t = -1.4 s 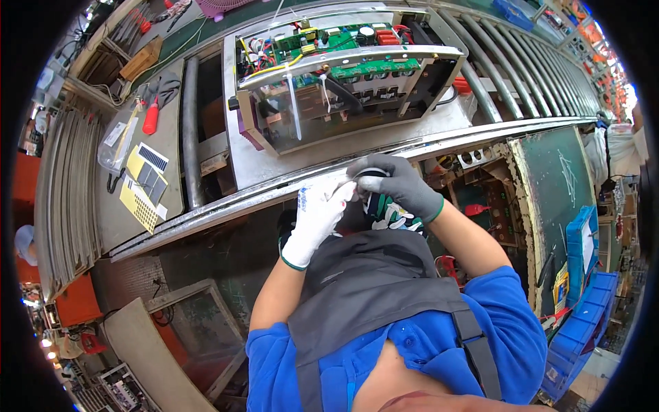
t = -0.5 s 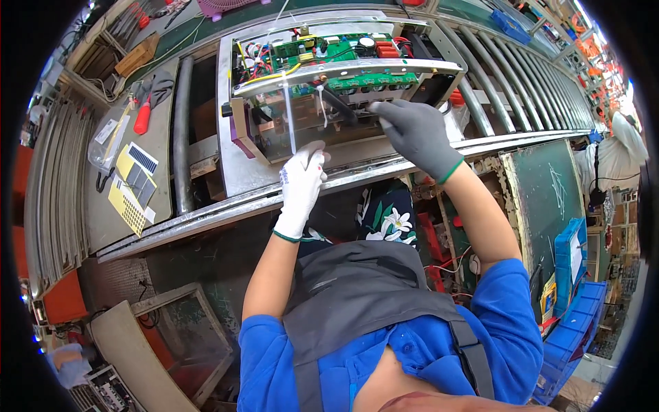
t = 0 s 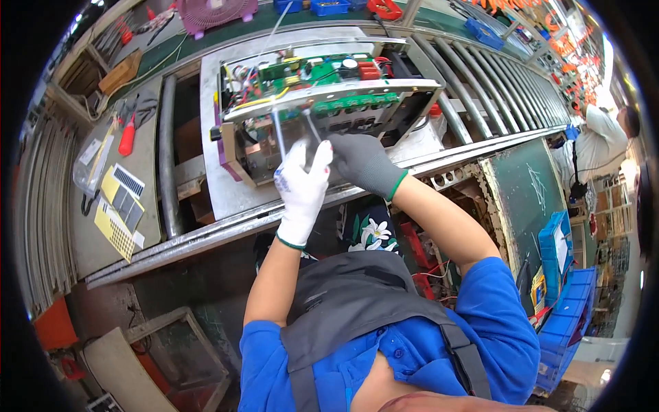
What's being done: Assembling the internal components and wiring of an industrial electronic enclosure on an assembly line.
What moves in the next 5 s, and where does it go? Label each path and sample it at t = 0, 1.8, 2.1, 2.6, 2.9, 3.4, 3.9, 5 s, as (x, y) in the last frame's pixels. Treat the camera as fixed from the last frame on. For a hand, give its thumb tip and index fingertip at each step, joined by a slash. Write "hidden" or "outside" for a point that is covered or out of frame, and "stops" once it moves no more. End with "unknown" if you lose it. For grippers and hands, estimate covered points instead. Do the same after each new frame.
left hand: (327, 148)/(315, 140) (325, 170)/(331, 157) (325, 165)/(327, 153) (320, 164)/(320, 146) (318, 158)/(319, 146) (304, 151)/(306, 150) (284, 156)/(285, 150) (286, 156)/(281, 150)
right hand: (327, 153)/(329, 147) (336, 137)/(338, 128) (339, 140)/(337, 128) (342, 141)/(334, 126) (334, 137)/(335, 126) (330, 138)/(327, 131) (308, 144)/(305, 131) (301, 147)/(303, 137)

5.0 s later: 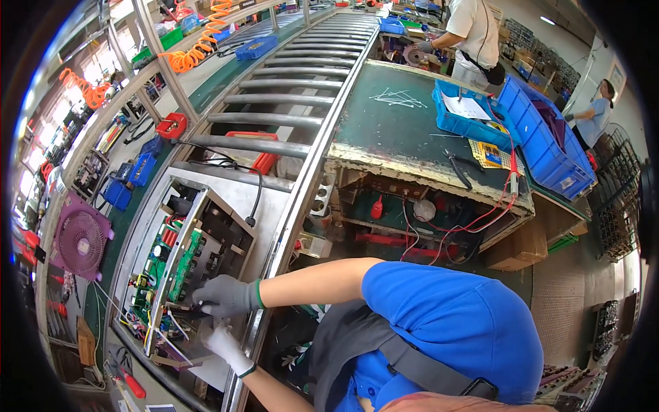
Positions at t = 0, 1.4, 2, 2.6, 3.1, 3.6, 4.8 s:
left hand: (214, 316)/(209, 314) (221, 314)/(220, 307) (226, 320)/(222, 316) (216, 322)/(218, 321) (216, 320)/(220, 318) (231, 382)/(227, 378) (248, 336)/(239, 328)
right hand: (206, 311)/(200, 304) (221, 304)/(217, 298) (220, 306)/(219, 303) (229, 317)/(223, 313) (225, 304)/(213, 308) (372, 162)/(368, 156) (429, 82)/(425, 82)

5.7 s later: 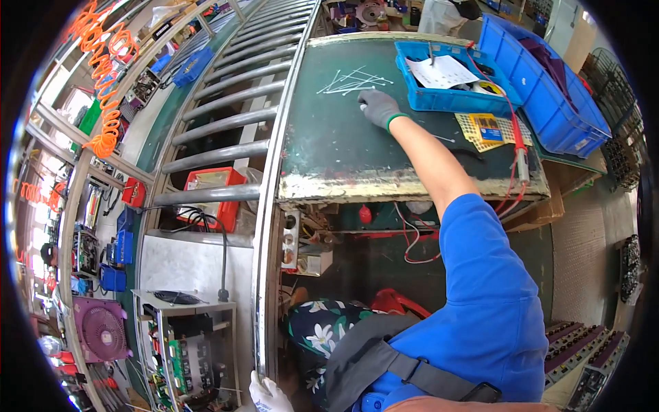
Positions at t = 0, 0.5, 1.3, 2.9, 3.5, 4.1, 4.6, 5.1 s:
small white zip tie: hidden (331, 72) (246, 283) hidden (249, 325) (228, 328) hidden hidden
left hand: (267, 378)/(254, 371) (248, 369)/(239, 369) (250, 356)/(242, 350) (307, 364)/(290, 351) (245, 351)/(236, 341) (227, 324)/(223, 320) (227, 323)/(226, 321) (227, 307)/(233, 308)
right hand: (362, 106)/(362, 102) (316, 91)/(316, 87) (268, 276)/(256, 270) (383, 220)/(381, 215) (271, 314)/(262, 311) (244, 318)/(237, 311) (235, 316)/(232, 312) (235, 303)/(233, 299)

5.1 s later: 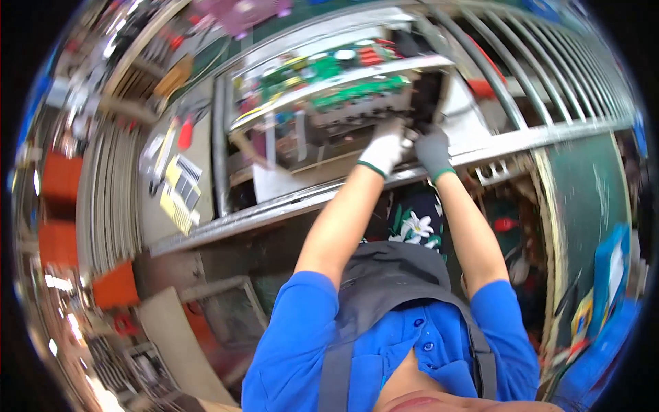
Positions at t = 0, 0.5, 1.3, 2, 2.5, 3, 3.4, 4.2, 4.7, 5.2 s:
black-handled cutting pliers: (566, 304) (566, 304) (566, 304) (566, 304) (566, 304) (566, 304) (566, 304) (542, 255) (505, 203) (422, 131)
left hand: (403, 120)/(406, 127) (391, 129)/(393, 121) (391, 137)/(390, 133) (392, 138)/(392, 134) (399, 139)/(397, 137) (410, 137)/(404, 127) (346, 179)/(344, 168) (218, 149)/(201, 135) (374, 147)/(386, 157) (403, 145)/(404, 146)
right hand: (414, 128)/(413, 124) (405, 131)/(407, 124) (412, 138)/(411, 130) (409, 142)/(410, 133) (409, 143)/(408, 132) (414, 138)/(415, 129) (461, 149)/(459, 142) (556, 250)/(581, 250) (514, 197)/(505, 183) (435, 147)/(436, 134)

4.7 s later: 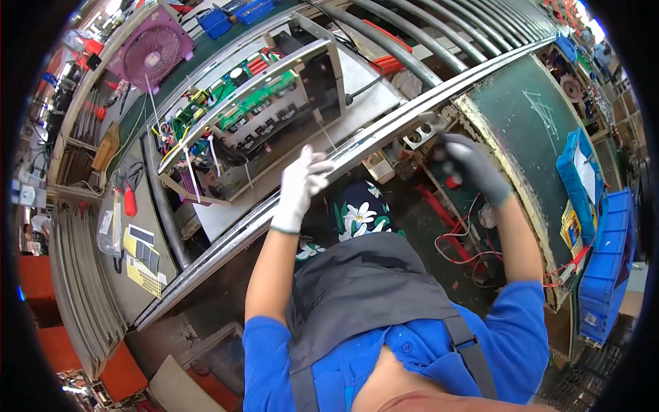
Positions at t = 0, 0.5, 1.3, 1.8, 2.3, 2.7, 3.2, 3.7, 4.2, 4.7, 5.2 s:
black-handled cutting pliers: (445, 157) (341, 119) (331, 137) (266, 169) (242, 164) (231, 155) (178, 181) (289, 160) (162, 90) (173, 101) (219, 63)
small white zip tie: (327, 137) (329, 133) (313, 146) hidden hidden hidden hidden hidden hidden hidden hidden
bent white zip tie: (215, 157) (215, 157) (215, 157) (215, 157) (215, 157) (239, 158) hidden hidden hidden hidden hidden
left hand: (306, 150)/(320, 156) (333, 140)/(336, 141) (328, 152)/(331, 149) (259, 179)/(262, 170) (230, 188)/(214, 162) (240, 161)/(236, 142) (219, 170)/(207, 154) (143, 194)/(125, 192) (149, 124)/(160, 112) (145, 116)/(157, 114) (205, 101)/(214, 106)
right hand: (454, 150)/(442, 142) (363, 131)/(362, 120) (360, 141)/(362, 131) (290, 179)/(299, 151) (288, 156)/(272, 108) (276, 157)/(257, 116) (256, 140)/(208, 117) (351, 158)/(320, 113) (232, 97)/(198, 80) (223, 116)/(197, 108) (251, 59)/(244, 65)

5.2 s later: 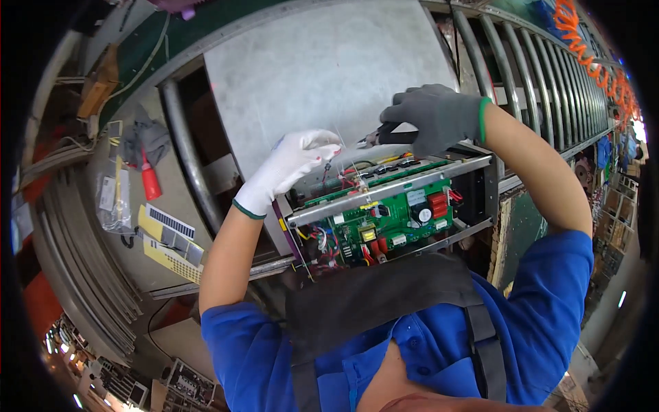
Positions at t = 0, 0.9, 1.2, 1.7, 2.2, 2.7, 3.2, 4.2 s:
black-handled cutting pliers: (385, 136) (398, 151) (402, 163) (387, 142) (370, 153) (355, 160) stops
left hand: (330, 149)/(332, 149) (325, 141)/(334, 142) (352, 157)/(365, 156) (324, 116)/(332, 129) (333, 150)/(338, 154) (319, 148)/(328, 153) (324, 154)/(331, 152) (319, 146)/(322, 146)
right hand: (418, 148)/(392, 121) (422, 161)/(402, 151) (433, 173)/(396, 154) (412, 156)/(393, 144) (400, 163)/(371, 145) (375, 166)/(359, 150) (372, 168)/(352, 153) (368, 164)/(348, 148)

